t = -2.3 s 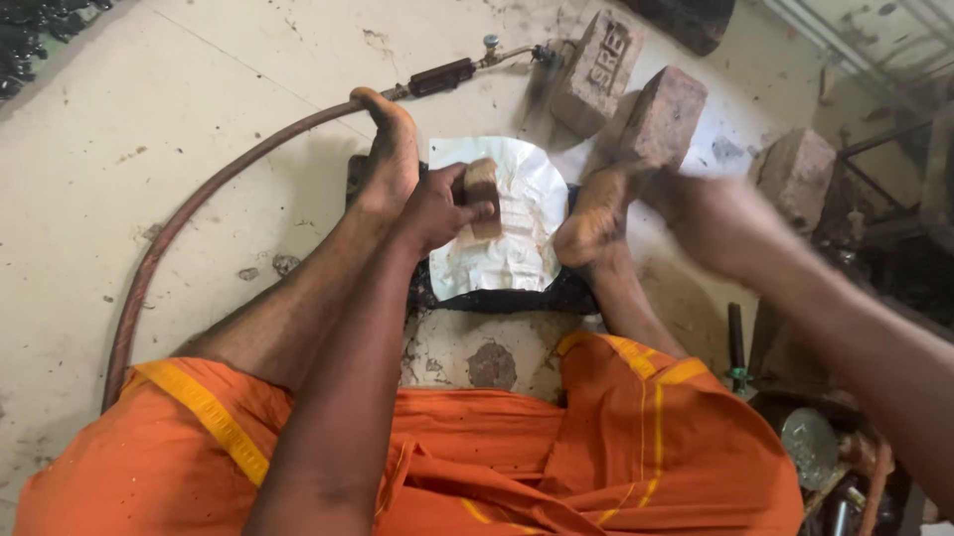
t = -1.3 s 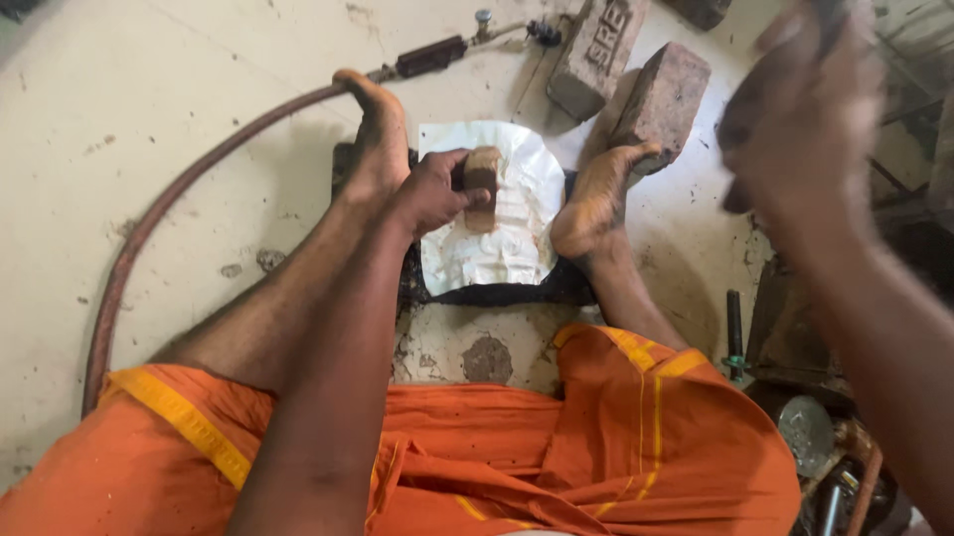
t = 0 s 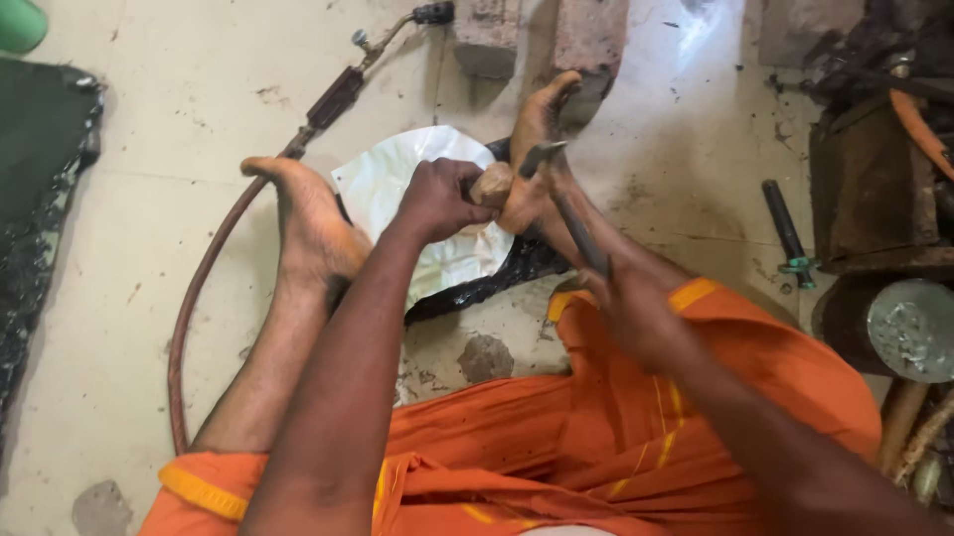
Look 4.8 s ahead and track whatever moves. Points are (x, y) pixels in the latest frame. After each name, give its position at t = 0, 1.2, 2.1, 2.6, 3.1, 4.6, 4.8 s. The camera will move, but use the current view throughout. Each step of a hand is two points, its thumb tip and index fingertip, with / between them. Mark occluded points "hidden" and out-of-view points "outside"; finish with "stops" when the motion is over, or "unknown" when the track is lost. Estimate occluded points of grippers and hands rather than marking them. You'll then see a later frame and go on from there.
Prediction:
hammer with wooden handle: (574, 223) (593, 240) (717, 308) (750, 400) (645, 294) (689, 254) (833, 400)
wooden block: (489, 188) (486, 206) (441, 213) (444, 212) (491, 232) (480, 213) (488, 224)
left hand: (491, 217)/(481, 186) (488, 236)/(476, 207) (459, 231)/(434, 201) (460, 239)/(432, 207) (490, 249)/(498, 204) (467, 229)/(488, 197) (464, 241)/(496, 205)
right hand: (596, 266)/(593, 234) (618, 291)/(623, 259) (699, 372)/(691, 385) (712, 485)/(704, 494) (671, 385)/(659, 385) (668, 352)/(662, 349) (647, 342)/(639, 336)

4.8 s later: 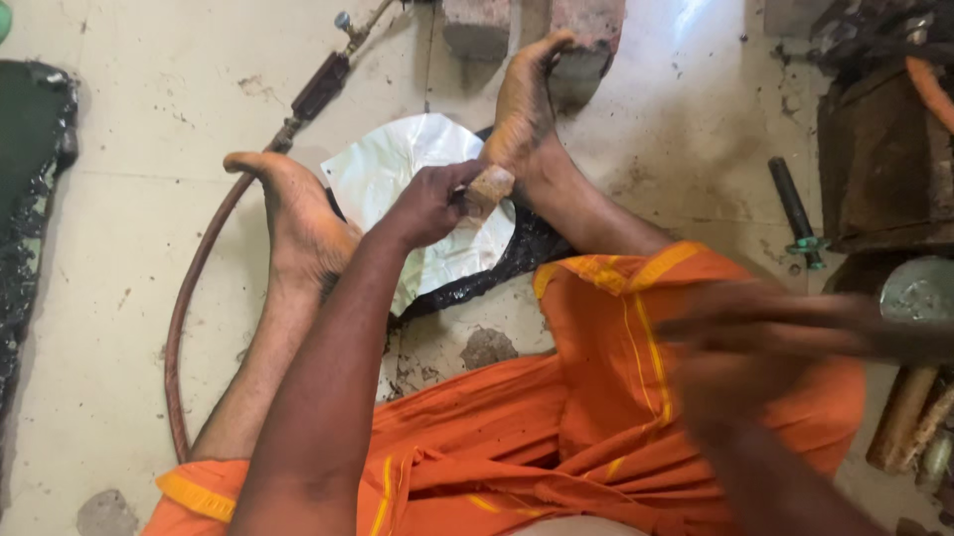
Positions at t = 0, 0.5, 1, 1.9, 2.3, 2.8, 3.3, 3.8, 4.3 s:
hammer with wooden handle: (850, 335) (561, 251) (569, 215) (825, 280) (720, 149) (850, 93) (760, 147) (578, 194) (665, 151)
wooden block: (486, 192) (482, 191) (469, 178) (461, 192) (471, 178) (467, 161) (483, 170) (483, 187) (472, 171)
left hand: (463, 211)/(494, 171) (467, 210)/(489, 174) (461, 187)/(468, 151) (466, 217)/(466, 178) (474, 210)/(467, 181) (462, 194)/(446, 170) (476, 204)/(472, 175) (470, 204)/(476, 169) (473, 181)/(472, 124)
right hand: (656, 293)/(647, 289) (609, 299)/(605, 301) (590, 282)/(598, 264) (753, 279)/(703, 290) (690, 257)/(677, 262) (782, 156)/(756, 151) (690, 184)/(674, 180) (608, 237)/(619, 238) (647, 242)/(656, 245)

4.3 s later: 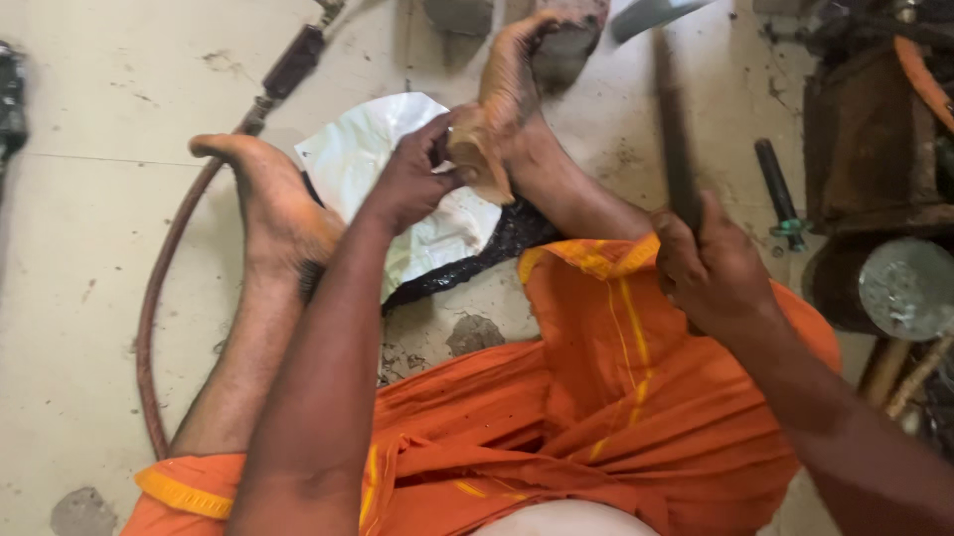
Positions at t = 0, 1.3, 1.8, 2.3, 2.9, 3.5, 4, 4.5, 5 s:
hammer with wooden handle: (675, 141) (733, 276) (658, 250) (590, 235) (856, 297) (606, 267) (856, 325) (577, 243) (640, 277)
wooden block: (477, 159) (485, 190) (481, 180) (503, 196) (492, 208) (508, 218) (487, 187) (490, 182) (433, 277)
left hand: (478, 171)/(478, 110) (465, 202)/(492, 166) (475, 209)/(466, 171) (491, 219)/(495, 172) (483, 216)/(504, 177) (481, 222)/(503, 188) (459, 197)/(498, 162) (464, 191)/(498, 150) (433, 300)/(421, 262)
right hand: (656, 234)/(662, 236) (724, 267)/(694, 289) (641, 266)/(636, 263) (591, 284)/(587, 285) (790, 323)/(764, 297) (612, 308)/(618, 320) (770, 274)/(736, 281) (600, 294)/(601, 295) (620, 325)/(622, 340)

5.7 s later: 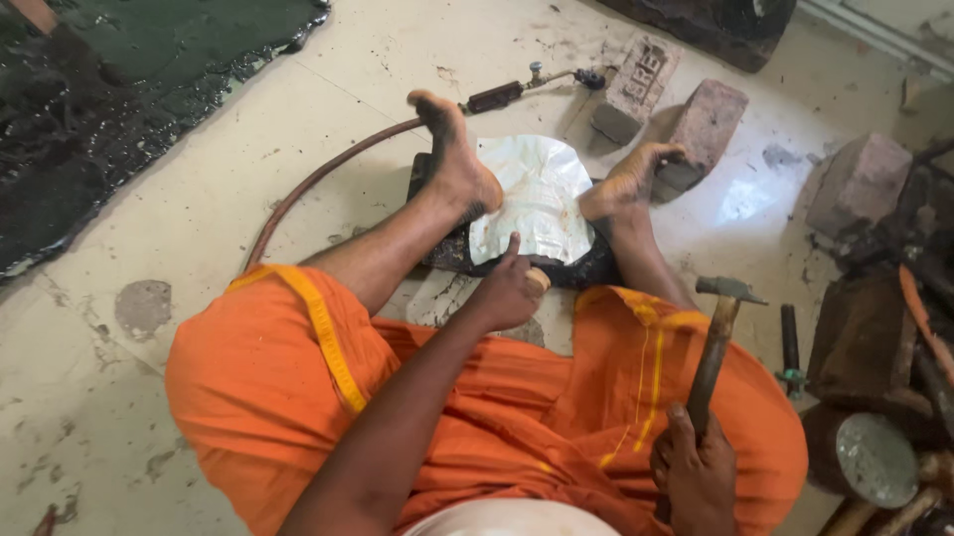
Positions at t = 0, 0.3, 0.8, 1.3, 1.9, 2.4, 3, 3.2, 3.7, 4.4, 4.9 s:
hammer with wooden handle: (710, 369) (676, 265) (614, 156) (599, 216) (578, 216) (805, 192) (682, 246) (719, 156) (845, 227) (629, 245) (745, 247)
wooden block: (535, 281) (455, 178) (501, 168) (507, 193) (514, 191) (517, 167) (530, 165) (531, 163) (550, 169) (563, 175) (564, 178)
left hand: (533, 287)/(521, 254) (471, 195)/(436, 141) (515, 181)/(503, 149) (519, 204)/(510, 178) (521, 195)/(510, 169) (526, 185)/(516, 162) (536, 187)/(527, 163) (541, 182)/(529, 160) (555, 190)/(543, 168) (564, 196)/(553, 173) (564, 200)/(554, 176)
right hand: (677, 404)/(676, 428) (655, 322)/(653, 333) (623, 213)/(641, 213) (672, 248)/(680, 231) (604, 249)/(622, 244) (636, 205)/(642, 206) (626, 250)/(640, 252) (695, 199)/(699, 198) (784, 237)/(758, 229) (663, 278)/(654, 288) (728, 277)/(704, 287)

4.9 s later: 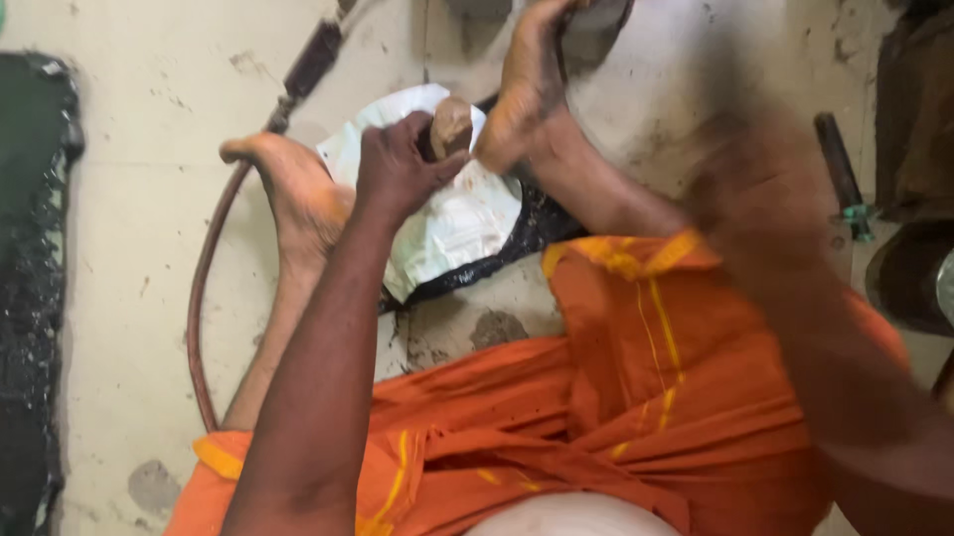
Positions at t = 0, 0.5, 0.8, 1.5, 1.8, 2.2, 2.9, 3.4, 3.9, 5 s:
hammer with wooden handle: (726, 104) (900, 88) (766, 97) (596, 172) (702, 291) (657, 274) (729, 113) (889, 37) (587, 158) (774, 72)
wooden block: (450, 130) (467, 127) (475, 126) (428, 122) (401, 169) (412, 120) (482, 121) (493, 124) (489, 120) (458, 133)
left hand: (465, 158)/(437, 132) (477, 158)/(447, 141) (484, 159)/(453, 137) (449, 138)/(419, 127) (419, 171)/(389, 158) (446, 147)/(416, 102) (492, 159)/(471, 128) (492, 161)/(483, 134) (493, 149)/(475, 122) (476, 169)/(462, 140)
right hand: (714, 163)/(689, 185) (730, 153)/(700, 178) (675, 149)/(668, 152) (610, 218)/(622, 209) (675, 360)/(672, 367) (665, 347)/(667, 341) (706, 132)/(690, 149) (715, 99)/(691, 128) (611, 196)/(627, 224) (693, 129)/(684, 125)

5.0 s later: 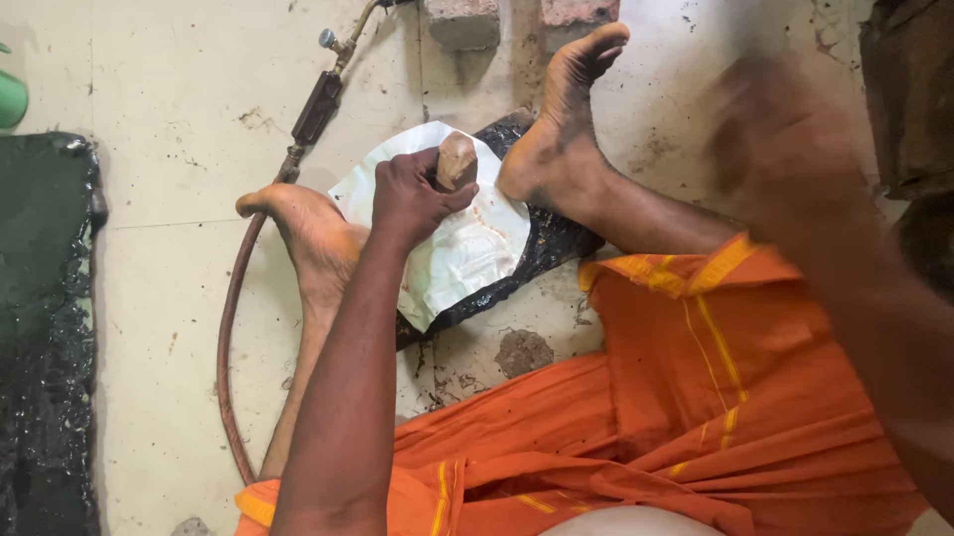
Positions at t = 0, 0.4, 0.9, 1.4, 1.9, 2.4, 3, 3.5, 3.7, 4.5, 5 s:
hammer with wooden handle: (753, 67) (842, 61) (671, 167) (689, 317) (710, 449) (605, 386) (659, 422) (659, 422) (634, 388) (537, 216) (350, 223)
wooden block: (455, 161) (434, 175) (419, 191) (364, 346) (457, 253) (423, 262) (436, 356) (450, 459) (450, 459) hidden hidden
small metal punch: hidden hidden hidden hidden hidden hidden hidden (735, 339) (520, 366) (403, 200) (414, 196)
left hand: (476, 192)/(459, 167) (456, 201)/(438, 181) (437, 214)/(428, 191) (383, 341)/(373, 311) (479, 273)/(442, 226) (451, 264)/(424, 218) (421, 279)/(393, 244) (652, 412)/(644, 363) (547, 370)/(546, 350) (419, 195)/(417, 188) (419, 206)/(420, 187)
right hand: (682, 130)/(673, 127) (699, 139)/(685, 126) (596, 210)/(610, 221) (681, 365)/(683, 380) (709, 510)/(716, 505) (598, 425)/(597, 431) outside (779, 368)/(789, 328) (612, 403)/(596, 337) (617, 252)/(591, 195) (438, 247)/(427, 218)

